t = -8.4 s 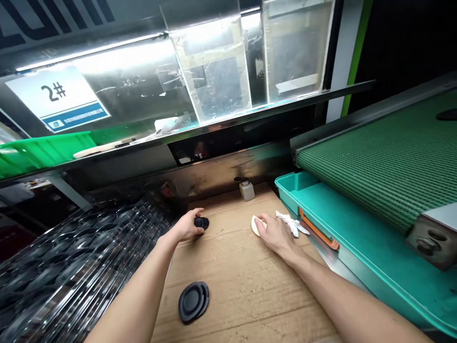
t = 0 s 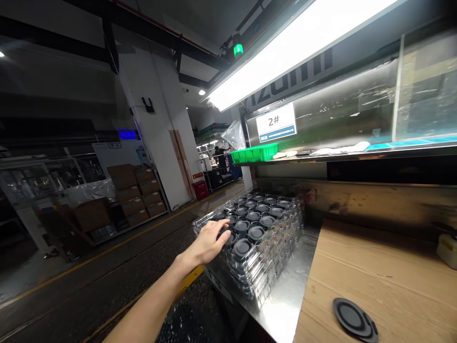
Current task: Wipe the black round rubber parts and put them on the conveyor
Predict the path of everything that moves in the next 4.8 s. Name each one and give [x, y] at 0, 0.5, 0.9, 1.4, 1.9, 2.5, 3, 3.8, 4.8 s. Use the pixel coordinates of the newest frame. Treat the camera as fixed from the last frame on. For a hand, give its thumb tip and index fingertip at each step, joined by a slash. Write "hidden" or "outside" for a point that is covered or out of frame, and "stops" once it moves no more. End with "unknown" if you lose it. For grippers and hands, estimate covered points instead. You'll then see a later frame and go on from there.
black round rubber part: [224, 233] [230, 231] [300, 250] [436, 287] [397, 269] [415, 273] [431, 274] [427, 278] [435, 286]
small white wiping cloth: hidden hidden outside outside outside [440, 248] [429, 275] [444, 288] outside
left hand: [230, 234]/[233, 221] [235, 242]/[232, 232] unknown

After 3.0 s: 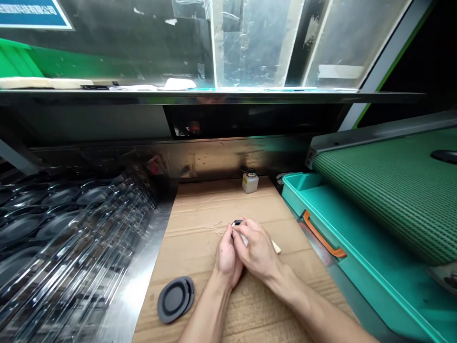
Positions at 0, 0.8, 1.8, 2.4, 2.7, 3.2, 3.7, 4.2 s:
black round rubber part: [238, 225] [236, 229] [240, 233] [239, 234] [238, 235] [236, 234] [242, 236] [240, 233]
small white wiping cloth: [236, 232] [243, 237] [261, 223] [243, 245] [242, 228] [242, 245] [249, 223] [251, 228]
right hand: [239, 232]/[233, 232] [242, 230]/[237, 231] [258, 220]/[255, 220] [247, 245]/[246, 249] [245, 233]/[242, 235] [241, 246]/[239, 248] [251, 225]/[250, 229] [248, 228]/[244, 230]

